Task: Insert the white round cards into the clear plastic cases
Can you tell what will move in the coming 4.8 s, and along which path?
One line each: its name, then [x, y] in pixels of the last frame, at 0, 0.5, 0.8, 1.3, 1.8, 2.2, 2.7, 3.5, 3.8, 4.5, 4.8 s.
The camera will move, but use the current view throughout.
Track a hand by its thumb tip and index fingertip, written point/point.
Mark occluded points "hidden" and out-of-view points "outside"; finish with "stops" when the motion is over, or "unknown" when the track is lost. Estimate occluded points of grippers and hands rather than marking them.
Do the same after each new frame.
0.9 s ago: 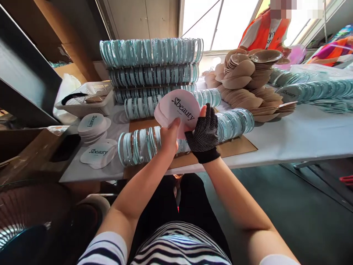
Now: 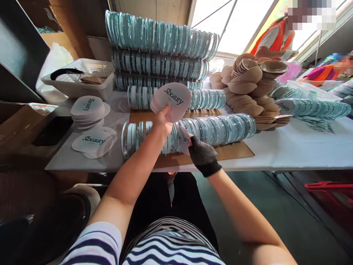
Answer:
stack of white round cards: [172, 102] [173, 104] [173, 104] [172, 104] [157, 100] [155, 99] [155, 100] [159, 99] [152, 100] [143, 100] [142, 101]
white round card: hidden hidden hidden [178, 104] [186, 157] [170, 137] hidden hidden hidden hidden hidden
white round card: hidden hidden hidden hidden hidden hidden hidden [166, 99] [165, 102] [159, 162] [152, 141]
left hand: [169, 103]/[165, 99] [172, 104]/[166, 100] [172, 105]/[167, 101] [177, 108]/[172, 105] [156, 99]/[152, 96] [153, 101]/[151, 98] [153, 102]/[150, 97] [165, 110]/[163, 111] [158, 110]/[156, 107] [139, 100]/[139, 96] [138, 101]/[138, 97]
right hand: [191, 144]/[188, 135] [186, 144]/[186, 146] [182, 147]/[178, 144] [186, 115]/[192, 98] [194, 164]/[194, 152] [171, 146]/[174, 139] [170, 142]/[170, 144] [169, 118]/[181, 95] [167, 119]/[168, 103] [163, 166]/[160, 150] [153, 150]/[158, 142]

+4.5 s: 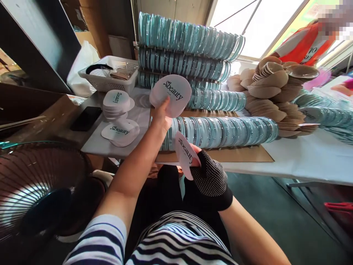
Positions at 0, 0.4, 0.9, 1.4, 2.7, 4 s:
stack of white round cards: [171, 96] [170, 96] [168, 95] [175, 95] [145, 89] [142, 100]
white round card: [186, 155] [176, 136] hidden hidden hidden hidden
white round card: [173, 95] [173, 96] [170, 95] [177, 95] [160, 139] hidden
left hand: [168, 96]/[167, 92] [168, 96]/[166, 93] [167, 97]/[163, 93] [174, 98]/[171, 92] [144, 94]/[141, 88] [140, 101]/[139, 99]
right hand: [191, 158]/[187, 143] [177, 144]/[180, 137] [177, 141]/[176, 143] [199, 113]/[198, 105] [166, 141]/[168, 140] [149, 140]/[149, 140]

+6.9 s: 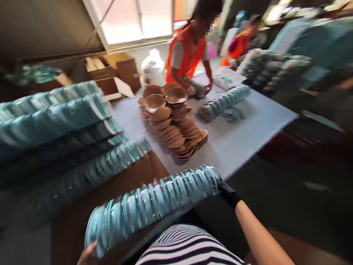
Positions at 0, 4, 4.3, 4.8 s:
row of clear round plastic cases: hidden [133, 207] [127, 209] [121, 227]

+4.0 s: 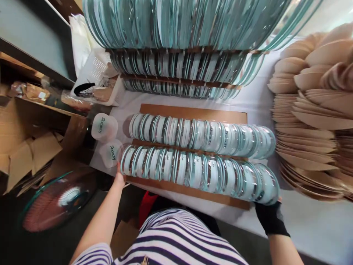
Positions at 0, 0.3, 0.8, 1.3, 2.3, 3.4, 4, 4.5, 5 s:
row of clear round plastic cases: [193, 171] [191, 171] [174, 197] [155, 205] [153, 201] [160, 207] stops
left hand: [118, 162]/[128, 159] [115, 173]/[124, 162] [123, 167]/[126, 163] [115, 163]/[119, 152] [121, 159]/[122, 153] [129, 168]/[130, 162] [129, 167]/[131, 161] [132, 173]/[133, 166] [142, 175]/[144, 168]

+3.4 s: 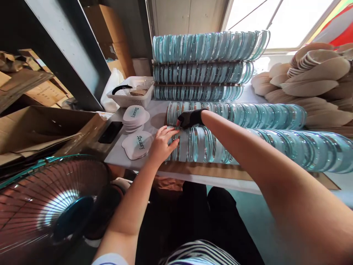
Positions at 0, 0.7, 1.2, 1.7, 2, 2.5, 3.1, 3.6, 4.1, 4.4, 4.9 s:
left hand: [177, 139]/[178, 131] [177, 138]/[178, 131] [184, 140]/[185, 131] [196, 144]/[197, 134] [196, 144]/[196, 133] [206, 146]/[207, 132] [212, 148]/[215, 134] [214, 148]/[215, 134] [234, 147]/[231, 132] stops
right hand: [184, 128]/[177, 127] [184, 140]/[182, 140] [195, 153]/[192, 150] [200, 128]/[192, 127] [201, 152]/[197, 152] [215, 141]/[210, 136] [214, 131]/[211, 131] [215, 169]/[209, 167] [234, 128]/[227, 123] [230, 129]/[225, 130] [232, 172]/[227, 170]

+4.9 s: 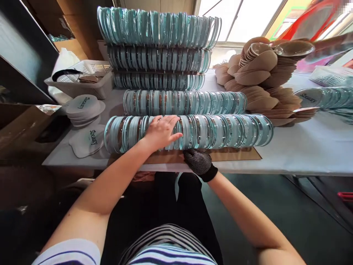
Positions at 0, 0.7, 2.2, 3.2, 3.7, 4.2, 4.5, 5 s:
row of clear round plastic cases: [189, 132] [189, 132] [176, 136] [177, 133] stops
left hand: [181, 133]/[180, 118] [198, 133]/[197, 117] unknown
right hand: [185, 155]/[183, 154] [196, 115]/[190, 115] [263, 133]/[263, 125] [209, 141]/[206, 142] [218, 141]/[213, 138] [215, 118]/[209, 118] [227, 137]/[223, 137] [220, 156]/[217, 154]

